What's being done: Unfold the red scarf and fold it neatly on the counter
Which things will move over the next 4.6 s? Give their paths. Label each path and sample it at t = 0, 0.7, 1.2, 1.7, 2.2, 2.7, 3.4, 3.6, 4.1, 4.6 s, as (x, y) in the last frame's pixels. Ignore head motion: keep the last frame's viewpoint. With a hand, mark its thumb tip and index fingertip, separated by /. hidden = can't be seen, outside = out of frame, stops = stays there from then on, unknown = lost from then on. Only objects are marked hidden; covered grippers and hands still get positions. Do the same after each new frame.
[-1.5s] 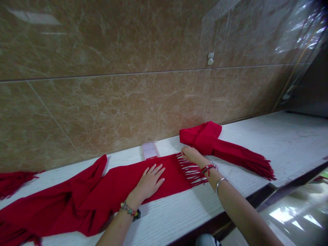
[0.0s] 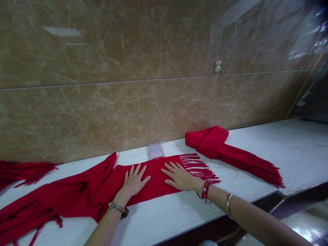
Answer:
left hand: (149, 177)/(146, 167) (149, 179)/(143, 167) (149, 179)/(143, 167) (149, 178)/(143, 168) (148, 178)/(143, 168) (149, 178)/(142, 167) (145, 176)/(139, 167) (144, 176)/(138, 167) unknown
right hand: (165, 183)/(161, 171) (159, 184)/(160, 170) (157, 180)/(156, 167) (185, 172)/(182, 164) (181, 180)/(178, 169) (165, 169)/(163, 159) (172, 159)/(170, 152) (170, 160)/(169, 155) (174, 159)/(171, 158) (176, 157)/(174, 157)

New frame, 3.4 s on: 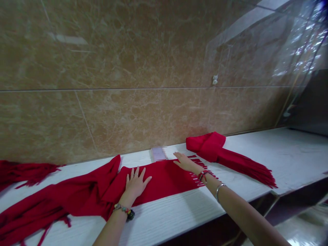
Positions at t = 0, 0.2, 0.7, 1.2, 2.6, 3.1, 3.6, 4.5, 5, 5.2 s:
red fringed scarf: (121, 184) (119, 185) (120, 186) (125, 185) (114, 194) (117, 194) (117, 194) (117, 195) (113, 194) (113, 193)
right hand: (175, 162)/(173, 155) (173, 163)/(171, 159) (176, 162)/(174, 161) (179, 160)/(177, 160) (164, 192)/(156, 183) (169, 192)/(161, 183) (169, 190)/(162, 182) (171, 193)/(163, 184) (170, 199)/(161, 189) unknown

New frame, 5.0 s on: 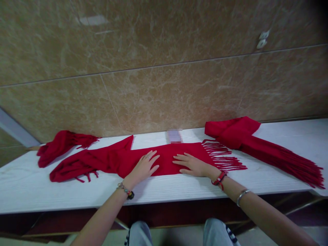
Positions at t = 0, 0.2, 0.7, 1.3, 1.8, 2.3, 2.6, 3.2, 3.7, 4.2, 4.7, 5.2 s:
red fringed scarf: (133, 161) (134, 160) (131, 159) (130, 160) (129, 160) (135, 159) (146, 163) (144, 163) (144, 163) (143, 162) (142, 164) (142, 166)
left hand: (157, 166)/(159, 157) (158, 170)/(160, 159) (154, 167)/(154, 156) (154, 168)/(153, 156) (154, 168)/(152, 156) (153, 148)/(155, 150) (153, 151)/(154, 146) (151, 147)/(151, 148) (150, 146)/(151, 147) (146, 149)/(149, 147) (136, 168)/(138, 169) (139, 156)/(140, 156)

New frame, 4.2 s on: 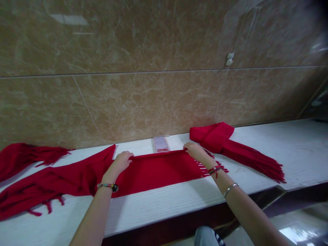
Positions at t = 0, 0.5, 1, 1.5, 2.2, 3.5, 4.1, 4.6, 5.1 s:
red fringed scarf: (127, 176) (125, 181) (124, 183) (130, 178) (124, 172) (117, 176) (118, 176) (123, 185) (121, 187)
left hand: (130, 160)/(133, 158) (117, 185)/(120, 186) (121, 171)/(122, 171) (137, 160)/(140, 155) (151, 171)/(151, 161) (144, 180)/(146, 169) (146, 173)/(147, 164) (140, 168)/(141, 158) (139, 166)/(141, 158)
right hand: (188, 150)/(184, 151) (202, 173)/(199, 176) (201, 161)/(197, 161) (184, 152)/(182, 147) (188, 157)/(186, 150) (203, 154)/(201, 157) (182, 165)/(179, 160) (160, 192)/(156, 182) (155, 199)/(152, 195)

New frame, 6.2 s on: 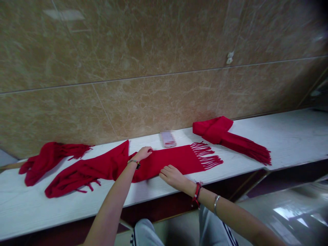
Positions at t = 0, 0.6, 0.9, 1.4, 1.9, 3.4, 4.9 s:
red fringed scarf: (142, 168) (145, 162) (152, 159) (151, 154) (151, 153) (137, 161) (142, 163)
left hand: (151, 152)/(153, 152) (157, 141)/(158, 140) (170, 136)/(171, 135) (190, 140)/(189, 139) (189, 139)/(190, 137) (82, 157)/(85, 151) (166, 166)/(175, 160)
right hand: (162, 177)/(162, 177) (170, 170)/(166, 168) (185, 166)/(179, 159) (208, 167)/(201, 162) (212, 162)/(206, 160) (185, 163)/(180, 164) (186, 162)/(181, 158)

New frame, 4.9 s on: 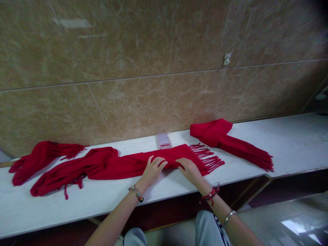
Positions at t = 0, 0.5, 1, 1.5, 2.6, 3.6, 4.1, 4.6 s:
red fringed scarf: (133, 165) (132, 165) (135, 166) (137, 161) (133, 171) (139, 161) (128, 160) (125, 159)
left hand: (159, 169)/(168, 163) (154, 166)/(160, 161) (128, 175)/(129, 173) (143, 170)/(137, 163) (81, 186)/(92, 181) (145, 161)/(142, 150) (138, 155)/(147, 147) (140, 156)/(152, 151)
right hand: (180, 166)/(175, 162) (180, 166)/(177, 165) (181, 167)/(177, 168) (181, 163)/(179, 162) (180, 166)/(178, 167) (185, 168)/(179, 159) (177, 163)/(173, 156) (165, 157)/(163, 159)

